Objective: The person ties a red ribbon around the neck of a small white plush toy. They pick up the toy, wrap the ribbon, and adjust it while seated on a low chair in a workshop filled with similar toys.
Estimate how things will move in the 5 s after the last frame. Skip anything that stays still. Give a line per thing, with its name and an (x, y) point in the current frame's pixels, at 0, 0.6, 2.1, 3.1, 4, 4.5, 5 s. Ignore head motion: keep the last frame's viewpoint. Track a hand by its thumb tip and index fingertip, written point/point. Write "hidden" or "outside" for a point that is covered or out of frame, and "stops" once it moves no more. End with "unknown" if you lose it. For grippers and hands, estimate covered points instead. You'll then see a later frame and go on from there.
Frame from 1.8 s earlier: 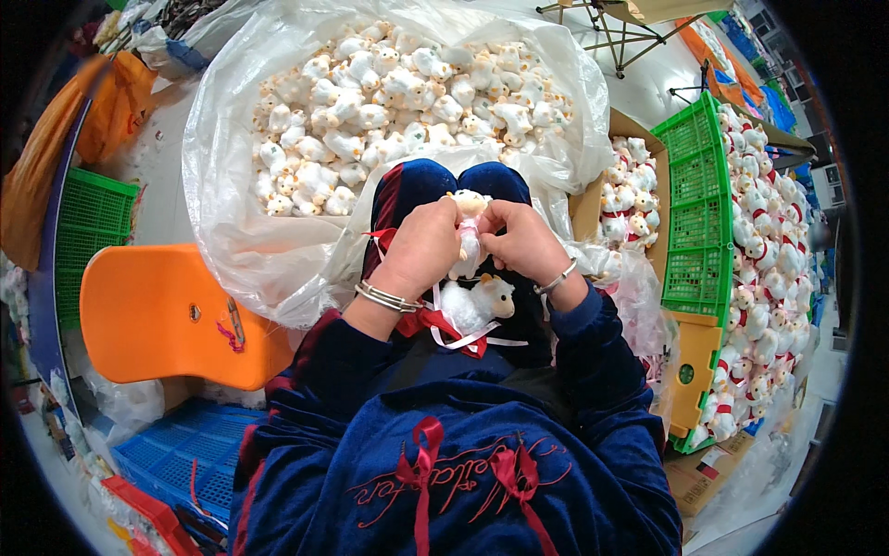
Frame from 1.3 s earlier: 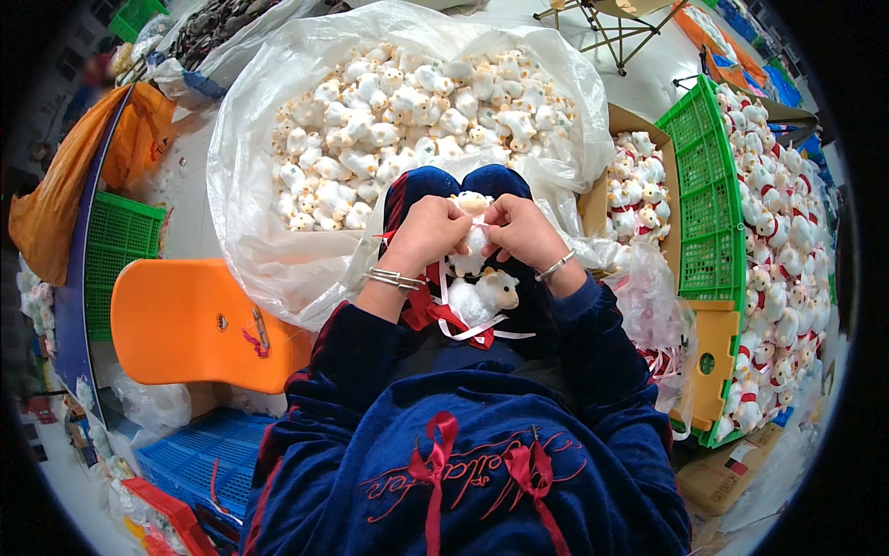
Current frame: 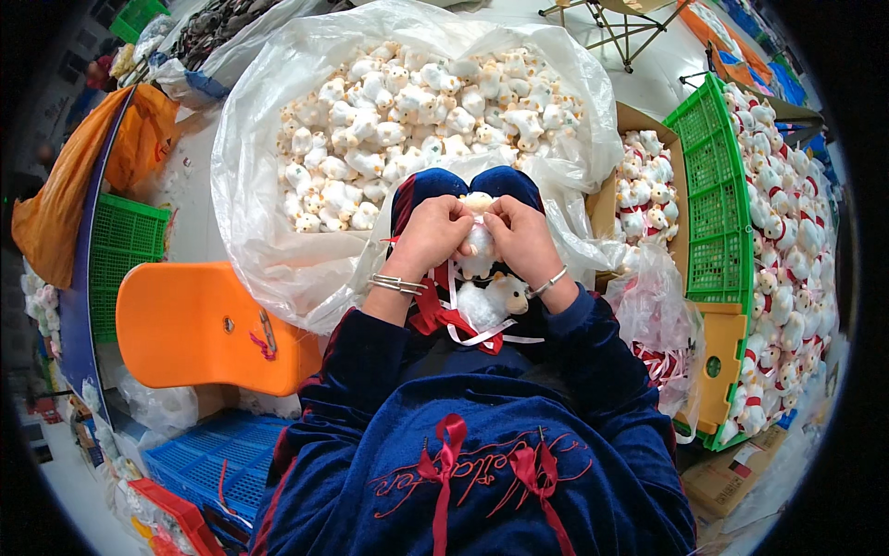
small white plush cow: (475, 234) (483, 253) (479, 236) (480, 237) (479, 234) (474, 234) (463, 233)
red band with pink ribbon ties: (476, 220) hidden (482, 223) (482, 235) (481, 234) (469, 232) (457, 231)
left hand: (469, 222)/(468, 227) (480, 217)/(473, 220) (475, 216)/(475, 223) (471, 233)/(470, 242) (460, 220)/(469, 242) (477, 233)/(459, 252) (466, 232)/(452, 244)
right hand: (486, 218)/(491, 220) (489, 217)/(497, 225) (492, 217)/(497, 223) (493, 226)/(495, 239) (498, 218)/(498, 231) (484, 228)/(489, 234) (472, 227)/(479, 229)

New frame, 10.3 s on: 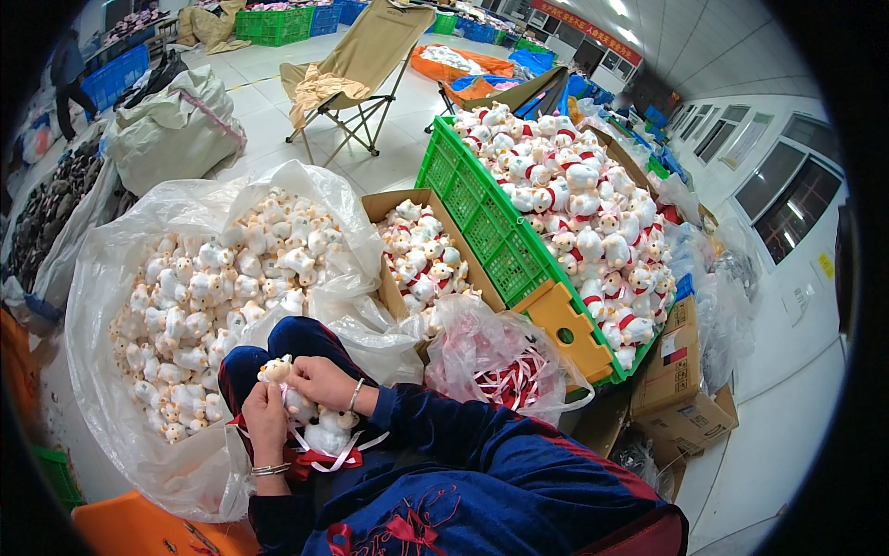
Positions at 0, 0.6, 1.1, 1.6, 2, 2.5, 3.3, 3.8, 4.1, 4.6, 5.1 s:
small white plush cow: (288, 386) (289, 386) (287, 386) (287, 386) (288, 385) (288, 384) (281, 377) (287, 381) (287, 380) (268, 374) (243, 338)
red band with pink ribbon ties: (283, 385) (286, 385) (284, 384) (285, 382) (286, 381) (285, 378) (277, 373) (283, 384) (288, 385) (268, 371) (239, 330)
left hand: (272, 381)/(282, 398) (273, 382)/(278, 398) (272, 381)/(277, 399) (285, 378)/(283, 395) (283, 381)/(277, 393) (282, 378)/(277, 388) (298, 399)/(269, 380) (309, 411)/(255, 366) (322, 415)/(292, 380) (309, 399)/(300, 385) (260, 364)/(240, 342)
right hand: (288, 378)/(299, 383) (288, 369)/(298, 380) (287, 368)/(298, 375) (287, 369)/(298, 375) (289, 370)/(297, 374) (290, 367)/(300, 369) (280, 370)/(293, 368) (284, 376)/(292, 367) (286, 377)/(286, 360) (279, 389)/(268, 363) (245, 337)/(249, 328)

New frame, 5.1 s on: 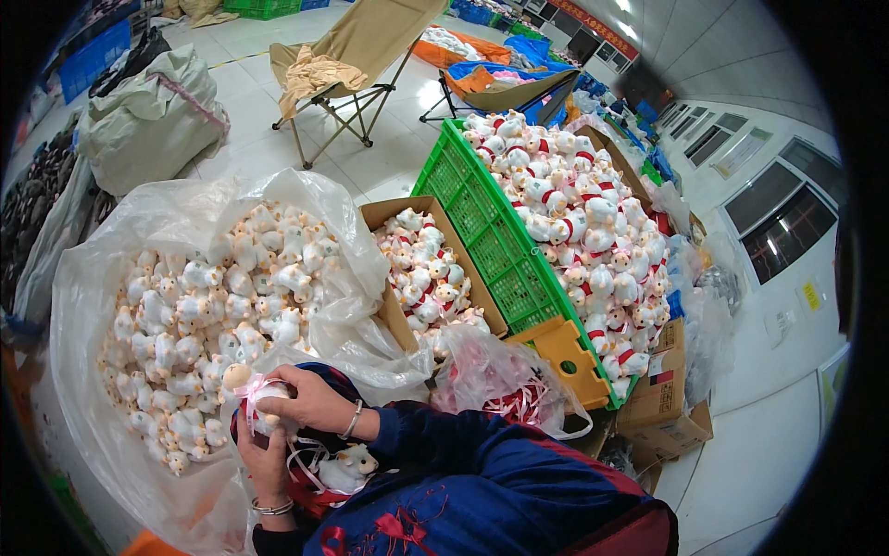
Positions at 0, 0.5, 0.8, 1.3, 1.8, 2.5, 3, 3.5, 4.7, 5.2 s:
small white plush cow: (257, 399) (227, 391) (224, 391) (210, 393) (223, 388) (419, 225) hidden hidden hidden hidden
small white plush cow: (346, 470) (346, 470) (346, 470) (346, 470) (346, 470) (346, 470) (341, 470) (338, 423) (303, 421) (308, 424)
red band with pink ribbon ties: (251, 392) (216, 381) (213, 378) (202, 390) (212, 386) (431, 222) hidden hidden hidden hidden
red band with pink ribbon ties: hidden hidden hidden hidden hidden hidden hidden (317, 418) (269, 399) (206, 398)
left hand: (280, 426)/(251, 397) (239, 415)/(216, 396) (224, 413)/(208, 394) (226, 426)/(195, 407) (242, 419)/(215, 396) (278, 436)/(274, 423) (293, 434)/(291, 425) (325, 443)/(305, 416) (247, 438)/(243, 432) (192, 444)/(195, 438)
right hand: (262, 404)/(261, 386) (243, 410)/(231, 369) (245, 416)/(232, 368) (240, 422)/(213, 391) (251, 414)/(230, 377) (381, 362)/(382, 349) (365, 487)/(341, 465) (340, 433)/(328, 418) (308, 430)/(306, 410) (315, 445)/(299, 415)

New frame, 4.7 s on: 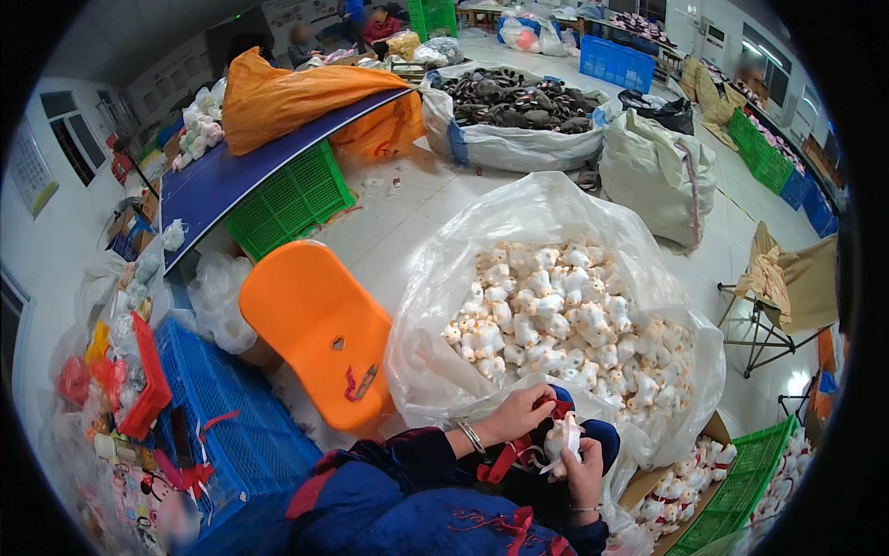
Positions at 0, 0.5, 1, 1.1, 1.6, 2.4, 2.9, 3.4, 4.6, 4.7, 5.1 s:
small white plush cow: (561, 445) (558, 449) (565, 445) (569, 445) (578, 446) (599, 450) (585, 445) (599, 443) (529, 489) stops
red band with pink ribbon ties: (560, 410) (547, 357) (537, 345) (535, 347) (516, 346) (569, 374) stops
red band with pink ribbon ties: (506, 459) (506, 459) (506, 459) (506, 459) (506, 459) (506, 459) (517, 448) (572, 305) (597, 417) (599, 426) (582, 444)
left hand: (553, 405)/(553, 400) (537, 360)/(539, 361) (523, 338)/(526, 347) (522, 338)/(525, 350) (513, 333)/(517, 346) (557, 390)/(566, 349) (513, 445)/(521, 439) (578, 309)/(575, 301) (594, 443)/(612, 410) (593, 446)/(610, 415) (588, 430)/(582, 428)
right hand: (562, 451)/(575, 445) (549, 460)/(565, 440) (564, 457)/(569, 439) (574, 453)/(571, 437) (570, 465)/(569, 444) (593, 463)/(587, 448) (589, 454)/(584, 442) (606, 450)/(596, 441) (589, 434)/(589, 428) (589, 433)/(587, 432) (593, 437)/(593, 441)

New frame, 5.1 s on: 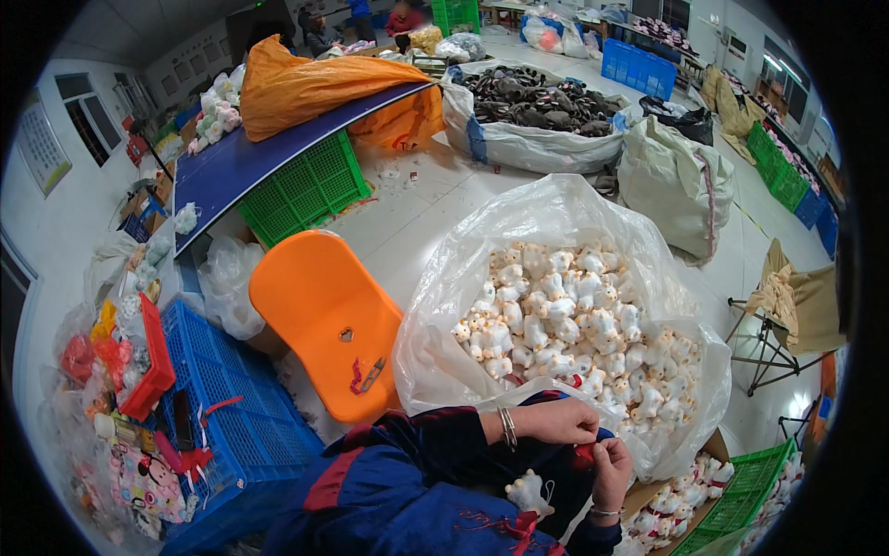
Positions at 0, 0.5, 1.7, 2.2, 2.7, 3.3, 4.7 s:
red band with pink ribbon ties: (585, 453) (582, 456) (573, 465) (606, 428) (607, 430) (598, 417) (609, 414)
left hand: (591, 439)/(585, 437) (579, 449)/(582, 436) (584, 443)/(581, 440) (602, 436)/(594, 442) (595, 436)/(586, 438) (592, 407)/(589, 419) (590, 433)/(588, 424)
right hand: (596, 446)/(595, 450) (587, 456)/(584, 459) (586, 458)/(583, 462) (603, 440)/(602, 437) (606, 438)/(600, 441) (610, 420)/(599, 425) (609, 419)/(600, 427)

